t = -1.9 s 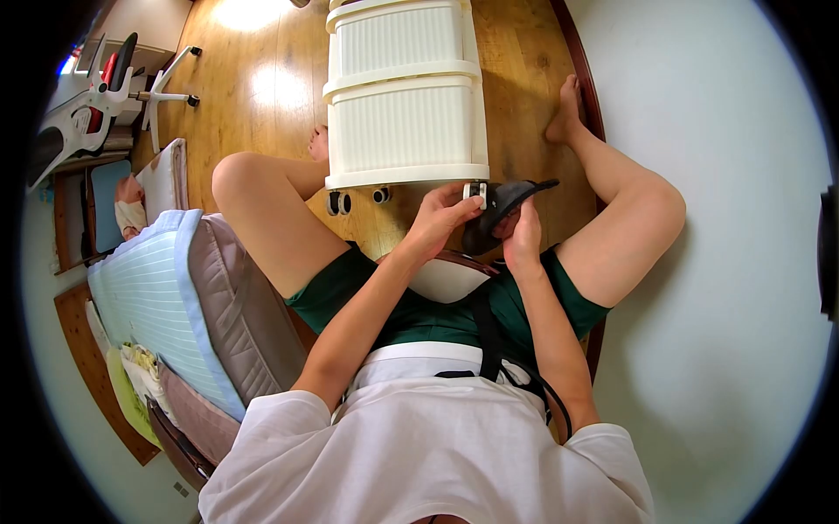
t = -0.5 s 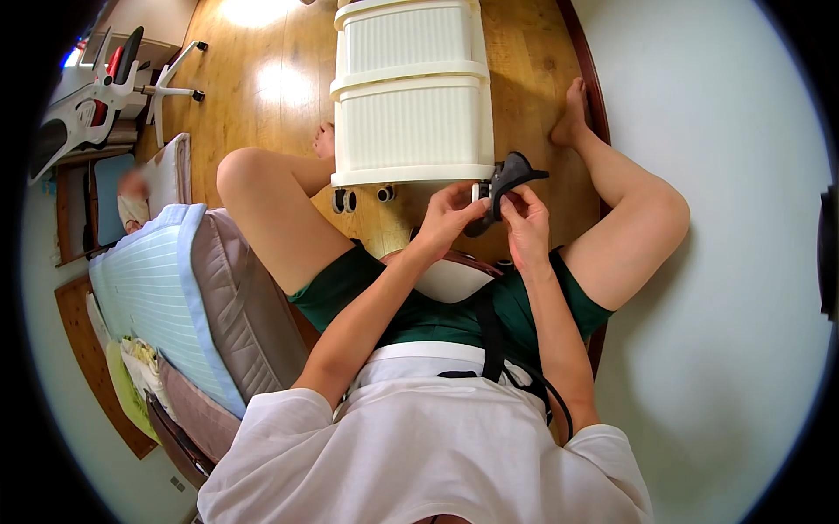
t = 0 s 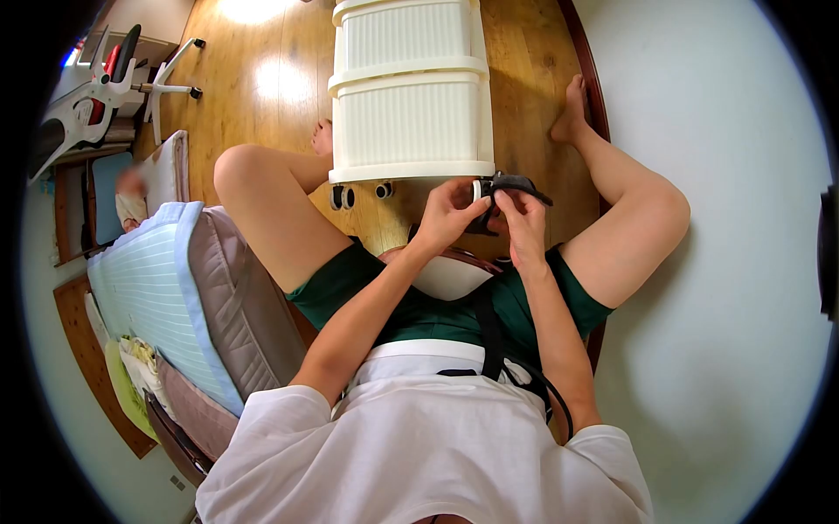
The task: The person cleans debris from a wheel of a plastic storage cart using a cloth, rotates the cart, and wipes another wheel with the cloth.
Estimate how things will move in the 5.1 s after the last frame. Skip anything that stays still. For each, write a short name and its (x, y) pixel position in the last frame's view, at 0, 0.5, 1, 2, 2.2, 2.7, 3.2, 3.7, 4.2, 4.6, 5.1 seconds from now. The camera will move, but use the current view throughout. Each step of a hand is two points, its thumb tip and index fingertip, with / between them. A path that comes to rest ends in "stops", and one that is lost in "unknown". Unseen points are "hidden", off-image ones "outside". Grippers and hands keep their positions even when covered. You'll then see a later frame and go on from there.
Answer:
pink and black cloth: (506, 194) (501, 174) (508, 186) (499, 181) (502, 186) (503, 187) (506, 187) (511, 192) (499, 185) stops
left hand: (487, 199)/(482, 183) (490, 201)/(480, 185) (489, 202)/(481, 186) (479, 189)/(484, 185) (478, 189)/(484, 186) (477, 188)/(484, 187) (470, 184)/(480, 185) (469, 185)/(482, 183) (478, 184)/(488, 192) (483, 187)/(492, 192) (486, 187)/(495, 191)
right hand: (500, 192)/(496, 191) (501, 183)/(501, 187) (508, 201)/(506, 199) (492, 204)/(501, 195) (489, 210)/(498, 198) (486, 210)/(494, 194) (492, 201)/(498, 194) (519, 194)/(519, 190) (495, 198)/(497, 192) (498, 189)/(498, 192) (496, 174)/(498, 178)

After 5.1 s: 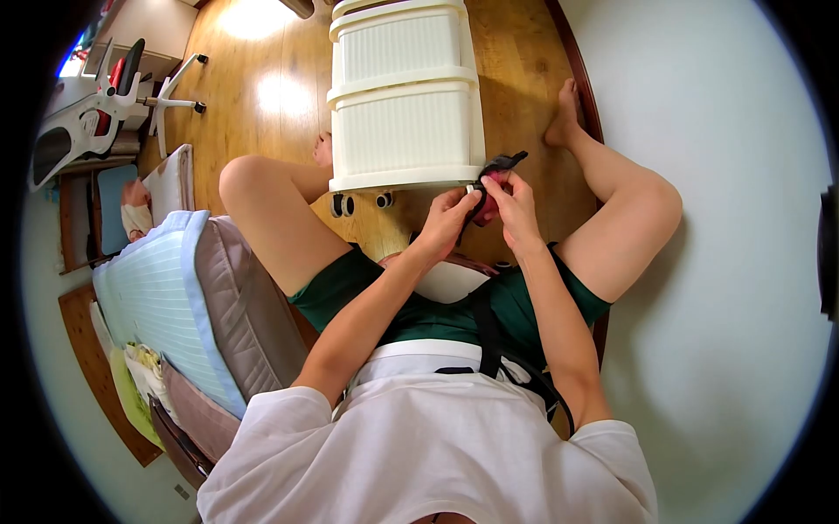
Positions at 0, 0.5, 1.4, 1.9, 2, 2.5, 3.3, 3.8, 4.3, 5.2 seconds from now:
pink and black cloth: (490, 186) (495, 191) (487, 180) (496, 193) (495, 194) (497, 193) (505, 197) (497, 199) (485, 199) (482, 194)
left hand: (478, 189)/(487, 193) (472, 189)/(484, 194) (460, 189)/(472, 185) (458, 191)/(470, 189) (456, 190)/(470, 188) (467, 196)/(475, 187) (476, 206)/(468, 184) (475, 207)/(466, 190) (472, 208)/(463, 186) (464, 208)/(462, 180)
right hand: (486, 177)/(489, 181) (486, 211)/(489, 198) (476, 189)/(482, 188) (488, 199)/(490, 198) (483, 203)/(487, 200) (490, 179)/(493, 193) (525, 185)/(512, 184) (497, 194)/(497, 193) (486, 190)/(489, 194) (477, 186)/(480, 186)

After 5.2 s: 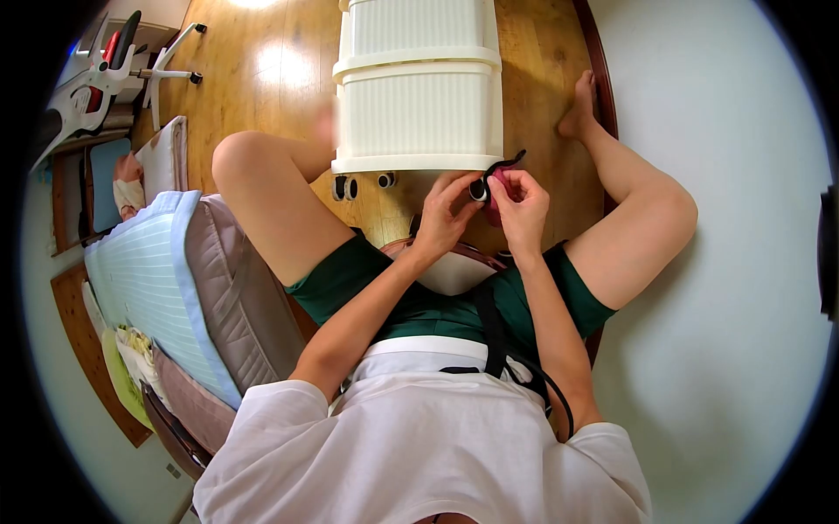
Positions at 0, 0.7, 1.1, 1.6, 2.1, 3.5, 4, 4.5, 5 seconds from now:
pink and black cloth: (499, 187) (493, 183) (506, 206) (512, 206) (463, 212) (409, 214) (400, 214) (409, 217) (404, 222)
left hand: (479, 201)/(480, 172) (475, 203)/(475, 174) (484, 189)/(485, 187) (472, 196)/(480, 195) (341, 212)/(335, 197) (336, 184)/(344, 176) (371, 198)/(376, 191) (388, 213)/(378, 198) (388, 213)/(376, 200)
right hand: (494, 179)/(498, 179) (489, 183)/(497, 182) (521, 189)/(520, 193) (540, 187)/(538, 186) (473, 218)/(481, 215) (419, 213)/(426, 198) (403, 198)/(406, 187) (410, 204)/(413, 200) (408, 208)/(410, 201)

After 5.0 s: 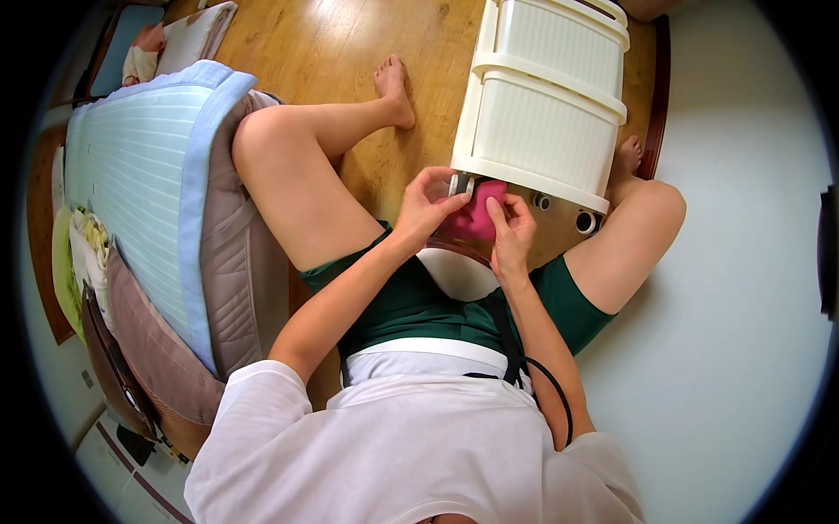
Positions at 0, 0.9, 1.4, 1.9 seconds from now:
right hand: (492, 201)/(493, 195) (489, 202)/(483, 186) (477, 194)/(484, 186) (472, 181)/(477, 175)

